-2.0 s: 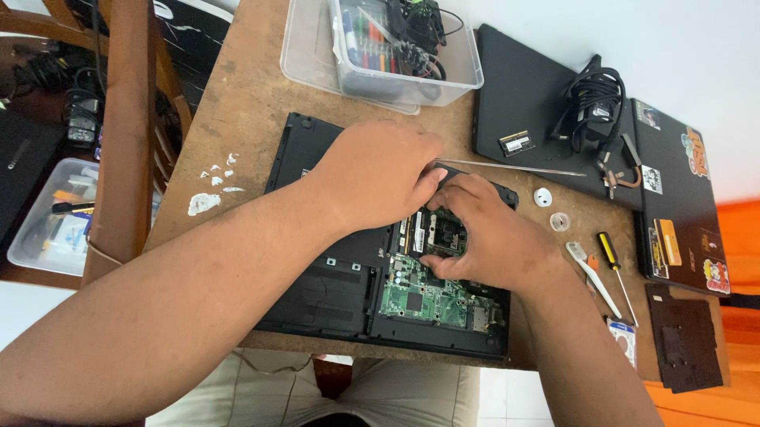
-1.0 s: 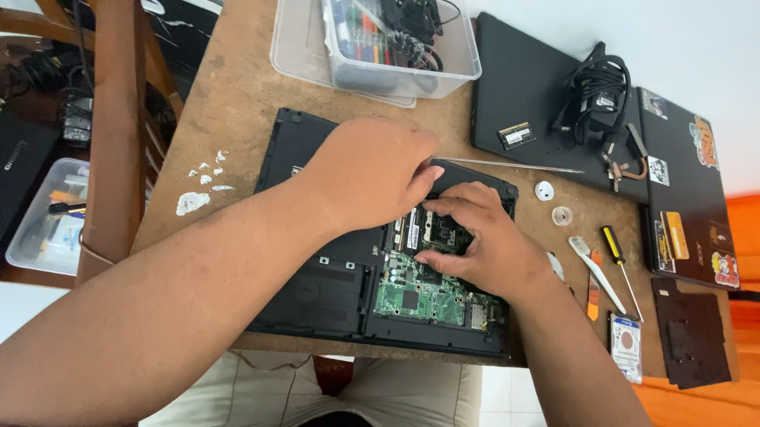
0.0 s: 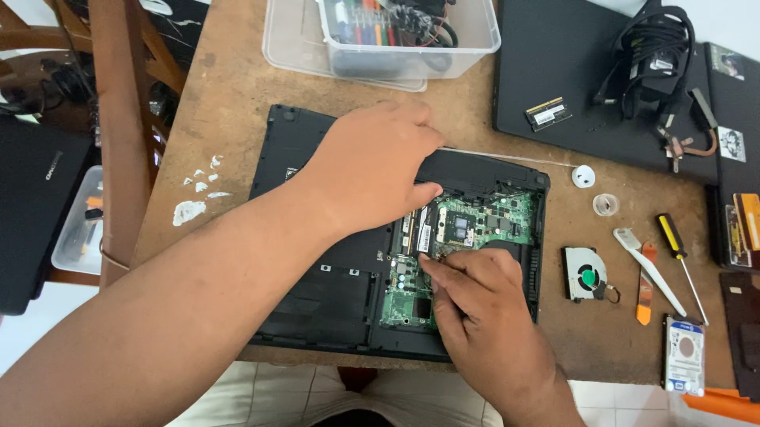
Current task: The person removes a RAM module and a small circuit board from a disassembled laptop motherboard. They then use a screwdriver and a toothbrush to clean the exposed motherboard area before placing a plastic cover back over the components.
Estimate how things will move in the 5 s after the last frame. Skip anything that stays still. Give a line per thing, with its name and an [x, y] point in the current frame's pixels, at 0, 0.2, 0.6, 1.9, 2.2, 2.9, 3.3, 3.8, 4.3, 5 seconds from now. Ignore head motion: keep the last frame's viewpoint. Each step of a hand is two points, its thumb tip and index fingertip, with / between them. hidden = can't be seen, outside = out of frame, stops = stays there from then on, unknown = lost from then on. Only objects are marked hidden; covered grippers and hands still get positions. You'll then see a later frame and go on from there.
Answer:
left hand: [437, 192]/[436, 151] [434, 198]/[432, 155] [431, 198]/[432, 155] [433, 195]/[433, 151] [432, 195]/[432, 155] [432, 199]/[432, 160] [435, 201]/[428, 166] stops
right hand: [439, 287]/[421, 262] [439, 289]/[422, 261] [436, 288]/[421, 262] [454, 271]/[451, 232] [438, 269]/[438, 210] [438, 275]/[441, 211] [441, 278]/[446, 207] [444, 277]/[446, 208] stops

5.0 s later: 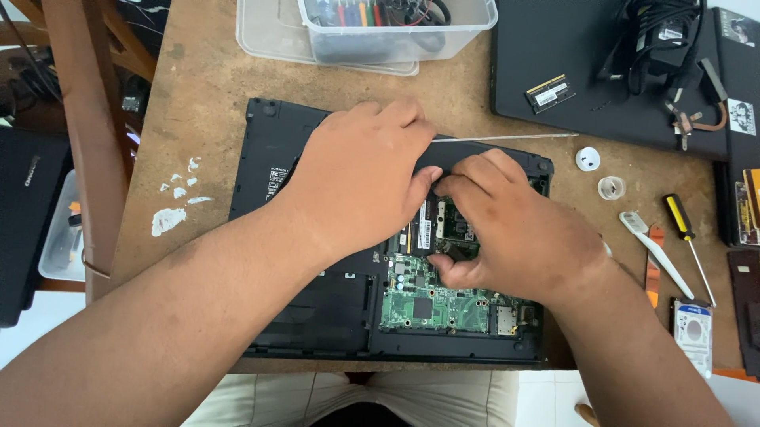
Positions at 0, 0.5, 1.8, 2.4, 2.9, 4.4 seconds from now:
long screwdriver with clear and red handle: [462, 140] [463, 141] [459, 143] [520, 97] [513, 148] [464, 131]
black RAM module with white label: [424, 225] [423, 225] [434, 228] [484, 183] [451, 173] [540, 96]
left hand: [433, 171]/[418, 151] [426, 162]/[415, 155] [423, 165]/[417, 154] [453, 137]/[439, 145] [461, 184]/[430, 194] [379, 136]/[438, 78]
right hand: [439, 261]/[440, 190] [434, 267]/[444, 198] [447, 268]/[458, 197] [475, 226]/[523, 141] [431, 219]/[497, 153] [688, 180]/[725, 169]

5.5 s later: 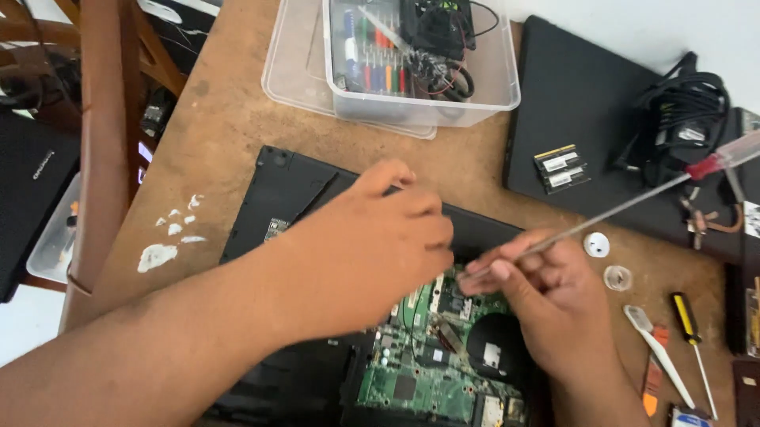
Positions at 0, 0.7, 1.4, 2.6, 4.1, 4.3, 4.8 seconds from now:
long screwdriver with clear and red handle: [635, 200] [594, 214] [612, 252] [582, 218] [564, 207] [567, 214] [556, 195]
small square green CPU chip: [455, 300] [455, 300] [455, 300] [455, 300] [455, 300] [446, 275] [444, 278]
left hand: [400, 264]/[419, 269] [396, 258]/[373, 288] [395, 257]/[388, 274] [466, 262]/[458, 267] [463, 256]/[464, 262] [464, 259]/[468, 259] [457, 249]/[465, 252]
right hand: [499, 263]/[505, 253] [471, 263]/[471, 256] [461, 273]/[457, 266] [510, 250]/[494, 234] [442, 295]/[446, 266] [441, 292]/[439, 262] [438, 294]/[441, 261]

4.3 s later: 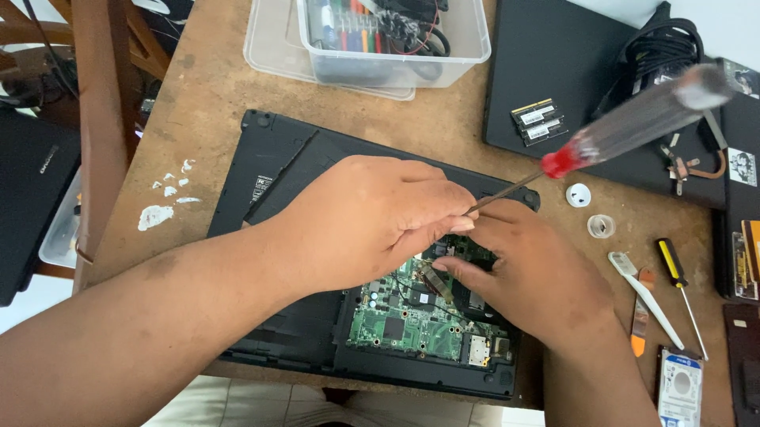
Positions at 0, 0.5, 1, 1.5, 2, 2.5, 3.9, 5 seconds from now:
long screwdriver with clear and red handle: [549, 168] [536, 150] [540, 162] [538, 162] [462, 96] [474, 75] [452, 86] [465, 91]
small square green CPU chip: [444, 248] [442, 250] [443, 251] [455, 247] [470, 218] [546, 248] [581, 156] [574, 148]
left hand: [455, 220]/[460, 221] [447, 210]/[455, 213] [450, 214]/[454, 217] [448, 211]/[455, 215] [444, 191]/[442, 193] [439, 185]/[441, 191] [430, 187]/[442, 176] [434, 185]/[440, 183]
right hand: [440, 264]/[437, 236] [437, 267]/[438, 234] [441, 270]/[445, 237] [450, 265]/[455, 227] [483, 236]/[463, 192] [582, 244]/[522, 206] [569, 167]/[590, 141] [568, 157]/[589, 134]

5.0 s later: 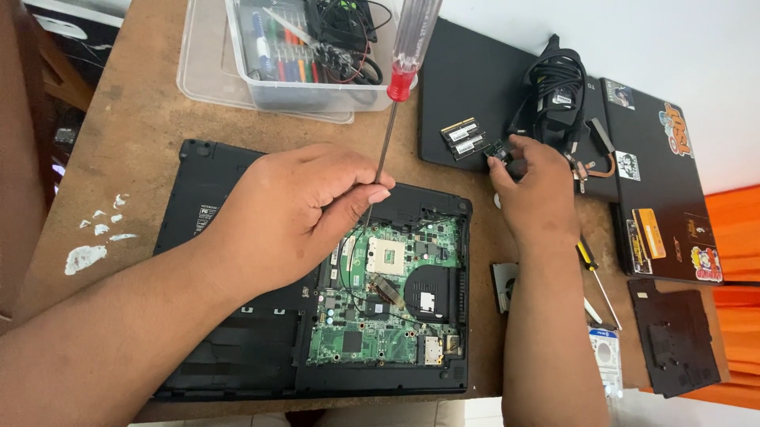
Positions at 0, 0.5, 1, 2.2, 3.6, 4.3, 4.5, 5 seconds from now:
long screwdriver with clear and red handle: [395, 104] [401, 109] [403, 114] [425, 105] [403, 98] [298, 33] [324, 42] [335, 43]
small square green CPU chip: [498, 152] [533, 137] [547, 148] [489, 147] [481, 143] stops
white toothbrush: [590, 310] [590, 310] [590, 310] [590, 310] [590, 310] [585, 264] [453, 261] [414, 256]
left hand: [376, 190]/[381, 189] [378, 192]/[381, 192] [378, 196]/[379, 199] [374, 196]/[361, 209] [375, 185]/[386, 178] [310, 90]/[325, 110] [322, 109]/[344, 122] [321, 118]/[333, 148]
right hand: [494, 160]/[509, 139] [539, 141]/[535, 136] [557, 150]/[536, 142] [480, 157]/[491, 141] [604, 214]/[606, 234] [578, 274]/[586, 270] [482, 273]/[477, 267] [451, 267]/[447, 264]

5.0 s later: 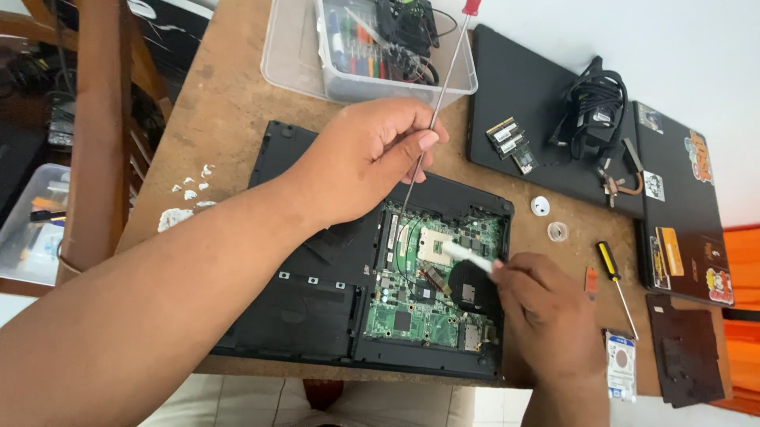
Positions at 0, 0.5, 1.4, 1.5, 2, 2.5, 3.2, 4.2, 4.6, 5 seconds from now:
long screwdriver with clear and red handle: [451, 71] [451, 74] [461, 79] [461, 79] [460, 82] [465, 80] [460, 91] [455, 97] [452, 95] [462, 85]
white toothbrush: [487, 264] [487, 278] [478, 274] [468, 277] [469, 269] [486, 273] [509, 296] [484, 346] [458, 343] [436, 328]
left hand: [427, 135]/[429, 161] [426, 139]/[426, 162] [431, 144]/[435, 162] [431, 144]/[431, 164] [435, 146]/[426, 173] [439, 145]/[432, 172] [438, 148]/[432, 168] stops
right hand: [502, 278]/[498, 274] [499, 293]/[496, 291] [485, 290]/[486, 285] [481, 289]/[481, 284] [481, 280]/[479, 272] [498, 288]/[496, 282] [522, 312]/[525, 309] [496, 345]/[501, 348] [474, 345]/[478, 346] [447, 340]/[452, 336]

